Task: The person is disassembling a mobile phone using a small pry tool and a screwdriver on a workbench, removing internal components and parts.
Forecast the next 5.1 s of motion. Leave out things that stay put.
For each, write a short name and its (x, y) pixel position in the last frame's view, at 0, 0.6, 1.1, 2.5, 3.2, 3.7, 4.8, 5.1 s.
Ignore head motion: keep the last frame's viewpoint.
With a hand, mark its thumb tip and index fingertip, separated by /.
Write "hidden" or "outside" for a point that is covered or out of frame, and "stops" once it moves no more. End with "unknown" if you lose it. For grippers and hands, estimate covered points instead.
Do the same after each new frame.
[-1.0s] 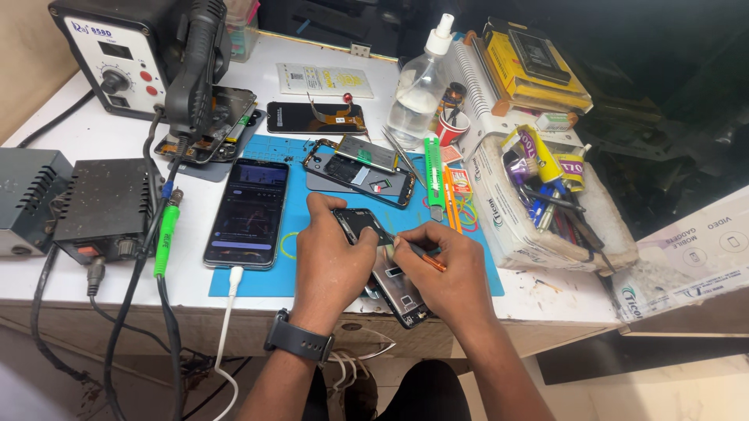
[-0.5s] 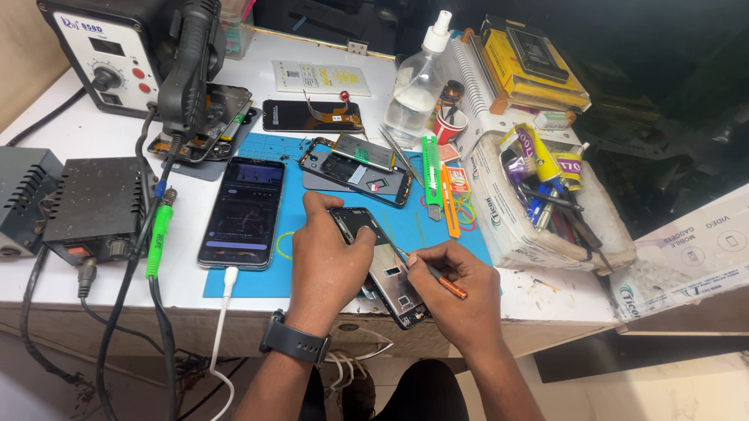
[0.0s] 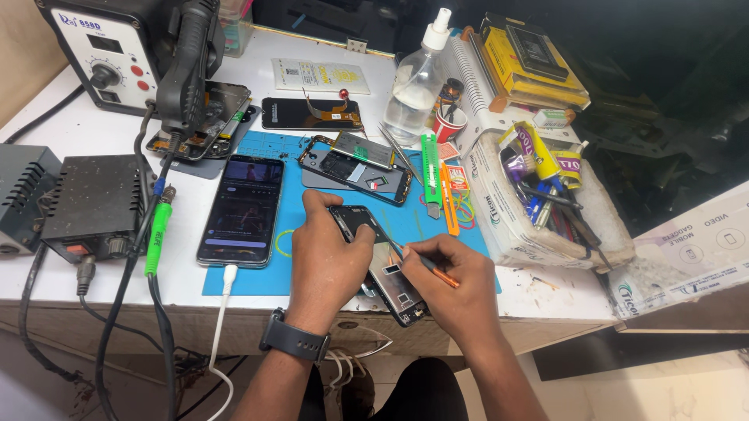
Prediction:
orange-handled precision screwdriver: (427, 264) (422, 255) (428, 264) (439, 278) (425, 271) (418, 254) (451, 254) (451, 264)
left hand: (364, 229)/(336, 204) (363, 228)/(335, 203) (363, 228)/(336, 204) (364, 229)/(335, 205) (364, 228)/(335, 205) (365, 229)/(335, 205) (366, 222)/(339, 191) (366, 220)/(338, 189)
right hand: (410, 256)/(410, 254) (404, 251)/(405, 250) (407, 257)/(409, 255) (416, 269)/(416, 266) (404, 262)/(408, 254) (400, 244)/(402, 236) (430, 239)/(440, 235) (426, 252)/(436, 239)

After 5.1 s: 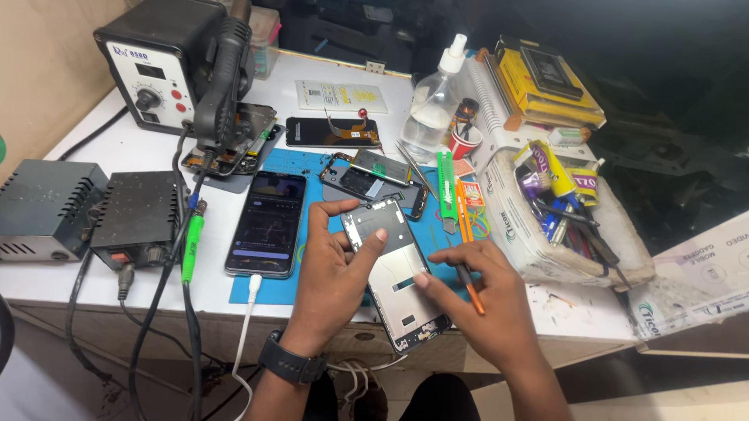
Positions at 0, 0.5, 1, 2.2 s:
orange-handled precision screwdriver: (466, 278) (457, 297) (460, 302) (434, 263)
left hand: (383, 235)/(357, 205) (386, 239)/(362, 218) stops
right hand: (441, 267)/(451, 253) (443, 288)/(445, 274) (443, 288)/(439, 284) (419, 254)/(420, 260)

